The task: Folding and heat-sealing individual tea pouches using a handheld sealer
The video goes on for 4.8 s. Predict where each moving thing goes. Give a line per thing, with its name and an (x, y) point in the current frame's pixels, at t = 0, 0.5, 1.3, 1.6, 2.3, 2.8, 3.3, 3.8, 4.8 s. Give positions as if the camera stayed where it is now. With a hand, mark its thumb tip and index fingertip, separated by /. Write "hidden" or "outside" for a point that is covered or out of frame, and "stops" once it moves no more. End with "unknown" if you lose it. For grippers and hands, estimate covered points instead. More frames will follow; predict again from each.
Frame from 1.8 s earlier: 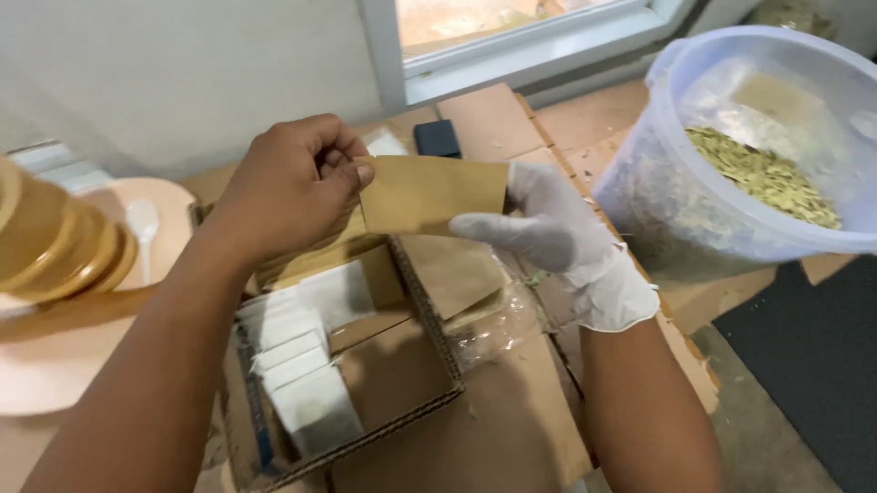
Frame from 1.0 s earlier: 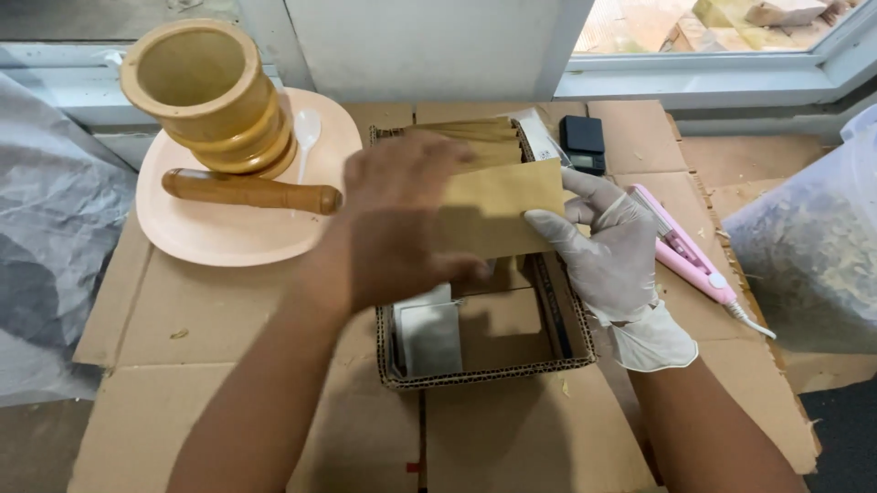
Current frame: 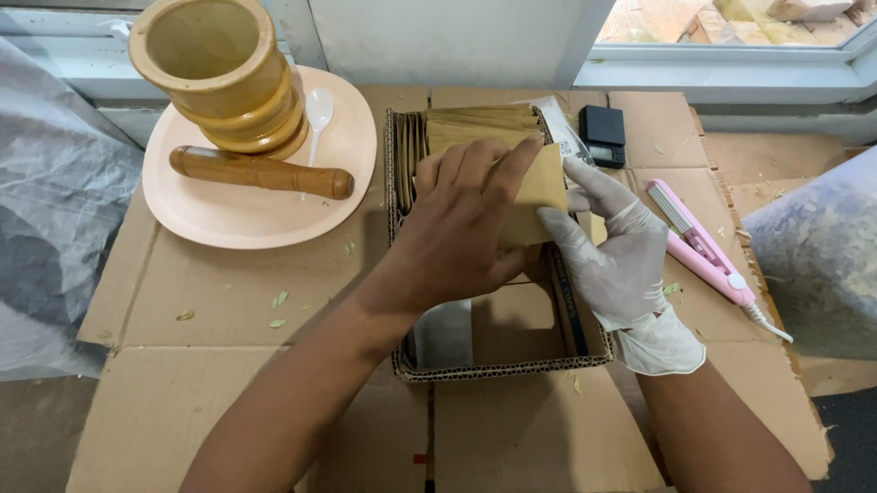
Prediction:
left hand: (528, 247)/(533, 142) (516, 240)/(524, 136) (520, 235)/(521, 136) (520, 240)/(525, 137) (516, 229)/(569, 179) (528, 217)/(568, 180) (521, 224)/(559, 186) (515, 218)/(550, 198) (523, 229)/(534, 181)
right hand: (547, 209)/(573, 161) (545, 217)/(562, 174) (542, 219)/(559, 171) (548, 218)/(563, 175) (558, 208)/(566, 169) (560, 202)/(572, 168) (561, 204)/(571, 170) (557, 206)/(570, 169) (551, 212)/(559, 185)

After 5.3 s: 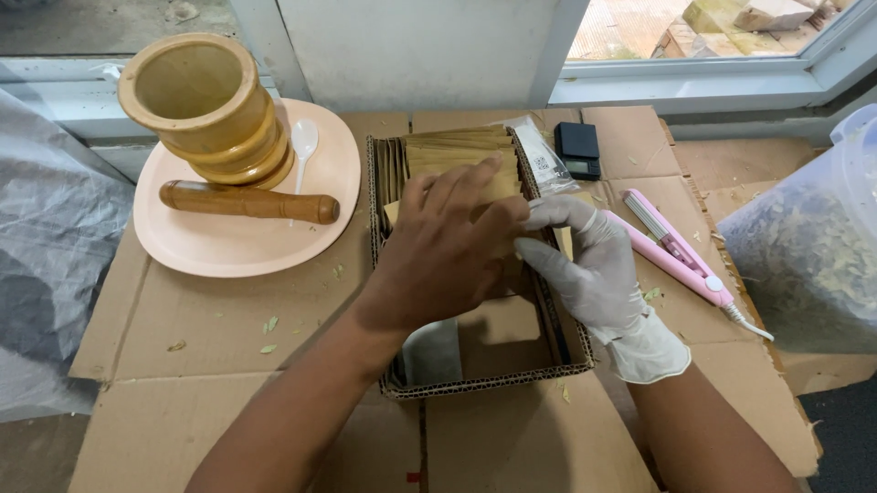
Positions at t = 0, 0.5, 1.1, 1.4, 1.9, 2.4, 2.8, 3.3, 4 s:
brown paper pouch: (480, 216) (488, 225) (497, 227) (494, 228) (499, 223) (487, 214) (467, 205) (468, 207) (469, 218)
left hand: (499, 242)/(516, 211) (515, 273)/(529, 182) (480, 242)/(512, 175) (484, 233)/(513, 177) (488, 226)/(500, 176) (488, 251)/(492, 160) (475, 259)/(468, 147) (461, 241)/(458, 162) (454, 252)/(462, 169)
right hand: (520, 239)/(524, 226) (530, 238)/(531, 230) (526, 244)/(515, 239) (507, 254)/(497, 232) (504, 258)/(501, 229) (521, 225)/(511, 194) (492, 197)/(479, 187) (502, 199)/(484, 185) (463, 237)/(458, 220)

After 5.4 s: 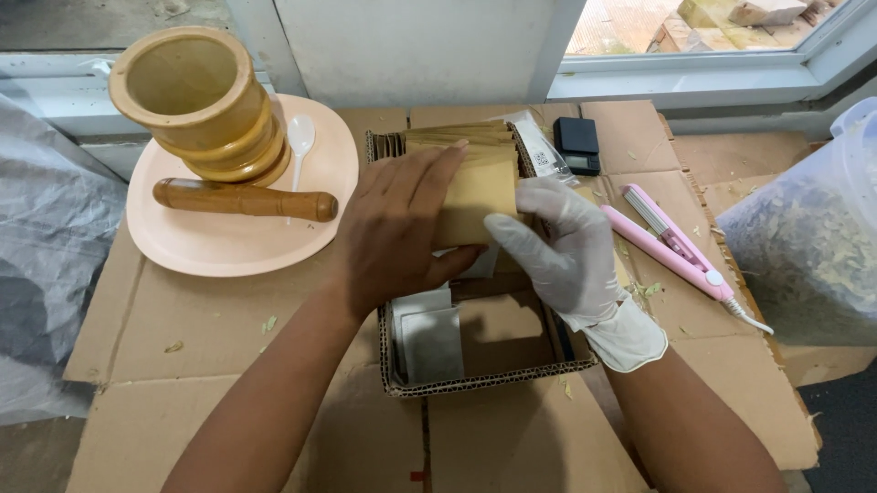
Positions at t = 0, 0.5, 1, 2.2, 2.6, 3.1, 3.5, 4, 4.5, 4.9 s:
brown paper pouch: (463, 203) (461, 195) (479, 214) (470, 200) (461, 200) stops
left hand: (489, 240)/(461, 151) (490, 248)/(451, 143) (508, 279)/(472, 155) (492, 213)/(520, 182) (471, 231)/(496, 174) (476, 235)/(472, 147) (486, 238)/(459, 144) (487, 232)/(451, 145) (491, 244)/(451, 144) (486, 240)/(452, 141)
right hand: (493, 217)/(526, 235) (573, 177)/(560, 153) (509, 250)/(521, 198) (500, 212)/(523, 162) (494, 217)/(512, 190) (484, 229)/(485, 234) (475, 232)/(481, 228) (507, 235)/(502, 200) (505, 243)/(510, 203) (515, 239)/(517, 213)

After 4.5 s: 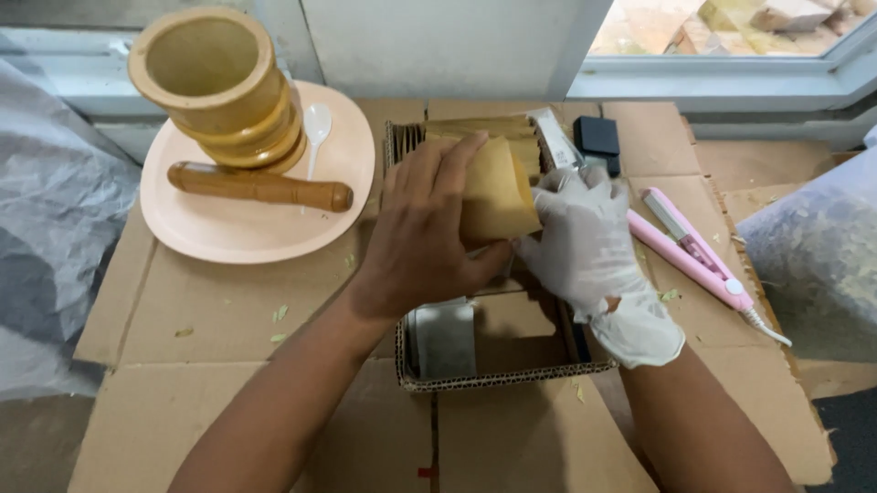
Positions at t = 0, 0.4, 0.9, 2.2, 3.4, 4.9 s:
white tea bag: (509, 257) (511, 254) (539, 178) (577, 173) (550, 168) (544, 172)
left hand: (513, 243)/(479, 139) (508, 238)/(479, 136) (494, 235)/(482, 138) (491, 238)/(484, 137) (522, 250)/(482, 144) (534, 235)/(479, 140)
right hand: (522, 242)/(530, 202) (532, 238)/(536, 212) (543, 185)/(562, 150) (604, 174)/(624, 160) (558, 198)/(578, 160) (528, 224)/(554, 166)

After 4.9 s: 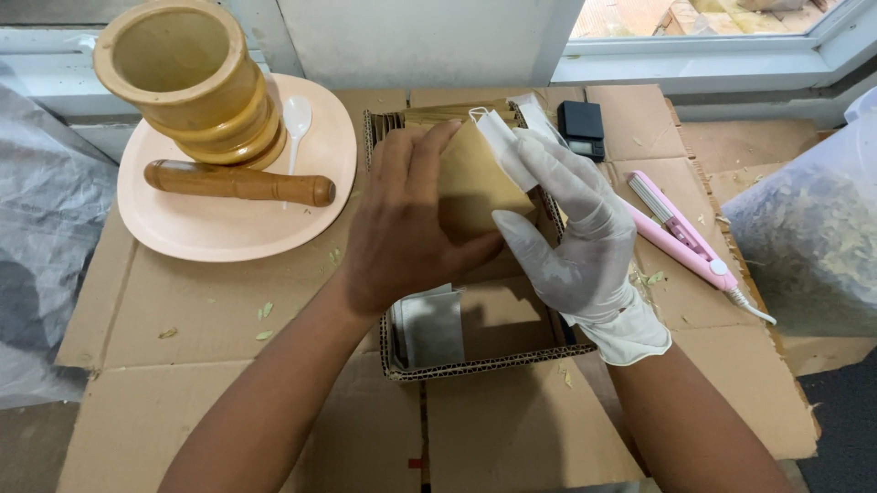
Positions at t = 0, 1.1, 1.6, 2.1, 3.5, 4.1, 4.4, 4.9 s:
brown paper pouch: (469, 185) (465, 181) (466, 180) (467, 182) (471, 186) (477, 196) stops
left hand: (513, 222)/(453, 127) (511, 220)/(447, 112) (515, 224)/(447, 113) (511, 221)/(449, 112) (476, 211)/(477, 137) (489, 214)/(489, 154) (496, 206)/(478, 140) (495, 203)/(479, 153)
right hand: (505, 210)/(527, 150) (504, 209)/(515, 161) (497, 215)/(507, 168) (496, 217)/(518, 156) (494, 206)/(561, 114) (480, 226)/(544, 111) (488, 213)/(550, 116) (485, 214)/(549, 111)

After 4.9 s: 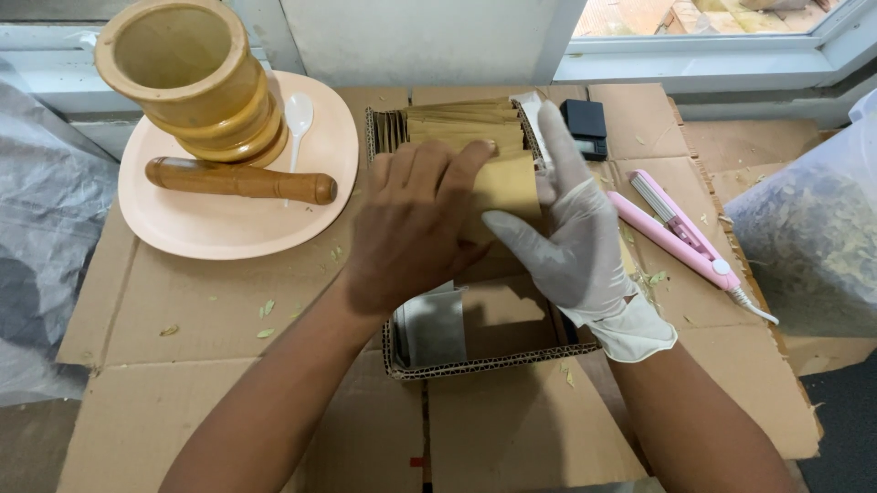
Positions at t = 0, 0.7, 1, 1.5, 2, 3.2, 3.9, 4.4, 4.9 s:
left hand: (499, 202)/(484, 151) (505, 223)/(471, 154) (510, 226)/(469, 151) (509, 232)/(463, 154) (519, 241)/(466, 140) (508, 225)/(457, 141) (523, 227)/(444, 144) (476, 186)/(464, 142) (503, 211)/(461, 179)
right hand: (489, 212)/(555, 109) (496, 210)/(550, 110) (499, 207)/(566, 108) (498, 208)/(570, 108) (509, 192)/(572, 111) (507, 205)/(575, 110) (517, 188)/(539, 147) (527, 186)/(551, 145) (515, 192)/(520, 173)

